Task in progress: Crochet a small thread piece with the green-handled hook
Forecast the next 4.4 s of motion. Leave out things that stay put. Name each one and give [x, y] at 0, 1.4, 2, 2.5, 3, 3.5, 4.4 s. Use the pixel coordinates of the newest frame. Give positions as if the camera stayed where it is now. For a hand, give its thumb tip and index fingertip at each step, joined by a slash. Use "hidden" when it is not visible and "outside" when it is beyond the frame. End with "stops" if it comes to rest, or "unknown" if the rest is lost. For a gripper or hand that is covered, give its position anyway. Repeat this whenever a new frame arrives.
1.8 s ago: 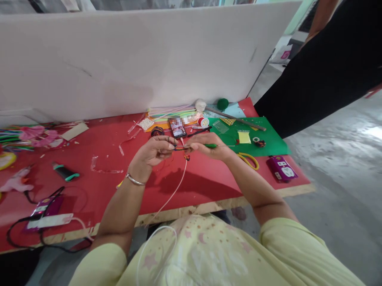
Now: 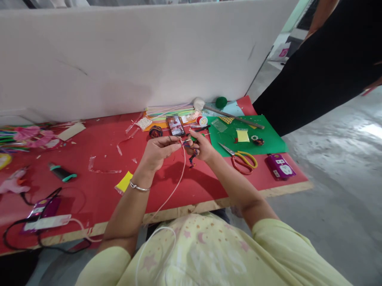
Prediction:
green-handled crochet hook: [195, 138] [199, 143] [202, 145] [206, 141] [193, 152] [203, 138] [201, 138]
small dark crocheted thread piece: [192, 154] [181, 149] [180, 153] [185, 156] [180, 139] [191, 156] [192, 155]
left hand: [181, 146]/[179, 139] [179, 141]/[175, 131] [172, 147]/[172, 140] [176, 150]/[176, 142] [180, 139]/[175, 131] [178, 156]/[179, 149] [175, 156]/[181, 148]
right hand: [188, 128]/[190, 144] [191, 135]/[181, 143] [187, 142]/[180, 147] [188, 140]/[183, 149] [183, 142]/[182, 144] [186, 137]/[187, 148] [184, 140]/[186, 150]

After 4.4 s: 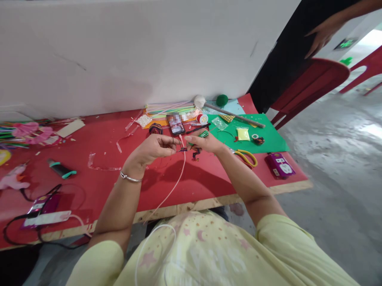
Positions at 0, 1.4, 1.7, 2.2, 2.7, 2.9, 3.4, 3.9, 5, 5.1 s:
green-handled crochet hook: [202, 136] [201, 137] [202, 137] [201, 138] [186, 154] [189, 149] [198, 152] [201, 141] [196, 136] [198, 135]
small dark crocheted thread piece: [193, 153] [193, 152] [194, 152] [194, 152] [178, 140] [177, 141] [180, 147] [186, 157] [175, 149] [175, 147]
left hand: [176, 153]/[181, 145] [173, 152]/[179, 145] [173, 152]/[179, 145] [173, 150]/[178, 145] [176, 137]/[173, 133] [175, 144]/[176, 137] [171, 148]/[173, 143] [179, 144]/[183, 134] [171, 134]/[167, 121] [172, 134]/[167, 120]
right hand: [184, 138]/[187, 147] [181, 141]/[184, 148] [182, 140]/[186, 148] [183, 141]/[184, 148] [174, 148]/[180, 143] [176, 152]/[178, 143] [183, 152]/[179, 152] [189, 132]/[184, 145] [178, 128]/[177, 143] [181, 126]/[178, 141]

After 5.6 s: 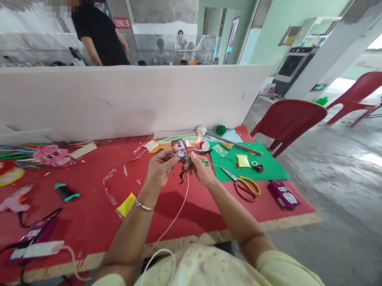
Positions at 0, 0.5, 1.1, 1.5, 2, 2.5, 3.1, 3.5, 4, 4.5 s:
small dark crocheted thread piece: [182, 172] [182, 171] [181, 171] [183, 167] [183, 167] [184, 165] [184, 166] [184, 166] [185, 161] [183, 167]
right hand: [192, 153]/[186, 164] [198, 150]/[185, 165] [195, 150]/[185, 166] [193, 155]/[182, 165] [193, 157]/[183, 166] [193, 155]/[185, 165] [195, 154]/[187, 164] [194, 154]/[186, 163] [198, 152]/[187, 159] [199, 141]/[189, 159]

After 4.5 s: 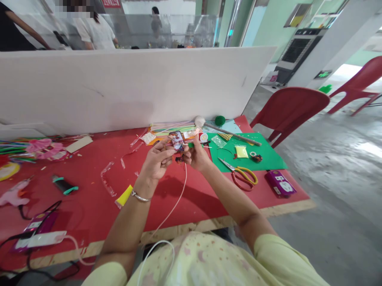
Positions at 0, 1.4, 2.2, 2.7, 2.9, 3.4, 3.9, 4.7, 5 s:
green-handled crochet hook: [196, 146] [196, 147] [202, 148] [203, 149] [203, 150] [204, 150] [206, 149] [205, 150] [203, 152]
right hand: [196, 132]/[186, 150] [194, 133]/[187, 151] [189, 142]/[186, 153] [190, 142]/[184, 154] [190, 142]/[184, 154] [191, 142]/[184, 154] [192, 141]/[186, 153] [190, 143]/[185, 154] [188, 145]/[185, 156]

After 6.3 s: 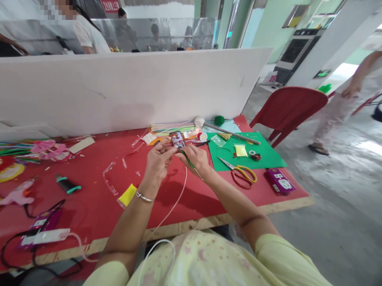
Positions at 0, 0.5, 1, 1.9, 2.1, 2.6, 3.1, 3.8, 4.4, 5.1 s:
green-handled crochet hook: [189, 163] [199, 161] [199, 154] [196, 158] [197, 158] [201, 166] [208, 160] [198, 162] [207, 162] [192, 164]
small dark crocheted thread piece: [178, 150] [177, 155] [178, 168] [176, 161] [175, 162] [179, 156] [183, 161] [180, 155] [181, 163] [182, 150]
left hand: [178, 150]/[172, 141] [172, 155]/[173, 145] [180, 152]/[177, 141] [177, 153]/[174, 144] [177, 154]/[175, 144] [174, 157]/[176, 147] [177, 159]/[179, 152] [176, 156]/[179, 148] [173, 163]/[177, 157] [182, 151]/[179, 144]
right hand: [177, 158]/[179, 153] [185, 160]/[181, 159] [189, 145]/[184, 157] [190, 153]/[179, 158] [190, 156]/[179, 159] [185, 169]/[180, 158] [193, 158]/[186, 163] [188, 166]/[183, 159] [192, 159]/[188, 166] [183, 156]/[184, 157]

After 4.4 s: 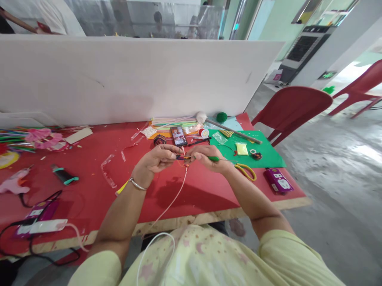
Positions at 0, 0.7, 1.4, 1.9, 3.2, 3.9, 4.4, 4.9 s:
green-handled crochet hook: [211, 159] [195, 161] [204, 150] [204, 151] [218, 155] [200, 159] [176, 141] [160, 132]
small dark crocheted thread piece: [184, 159] [185, 145] [183, 152] [184, 156] [189, 166] [185, 154] [167, 149] [162, 141]
left hand: [175, 158]/[180, 152] [185, 147]/[182, 139] [180, 154]/[182, 147] [183, 149]/[182, 144] [182, 159]/[185, 155] [187, 150]/[185, 149] [163, 135]/[159, 140] [155, 127]/[152, 128]
right hand: [196, 155]/[191, 162] [186, 152]/[186, 152] [194, 143]/[185, 152] [196, 144]/[186, 152] [202, 154]/[197, 162] [184, 158]/[184, 154] unknown

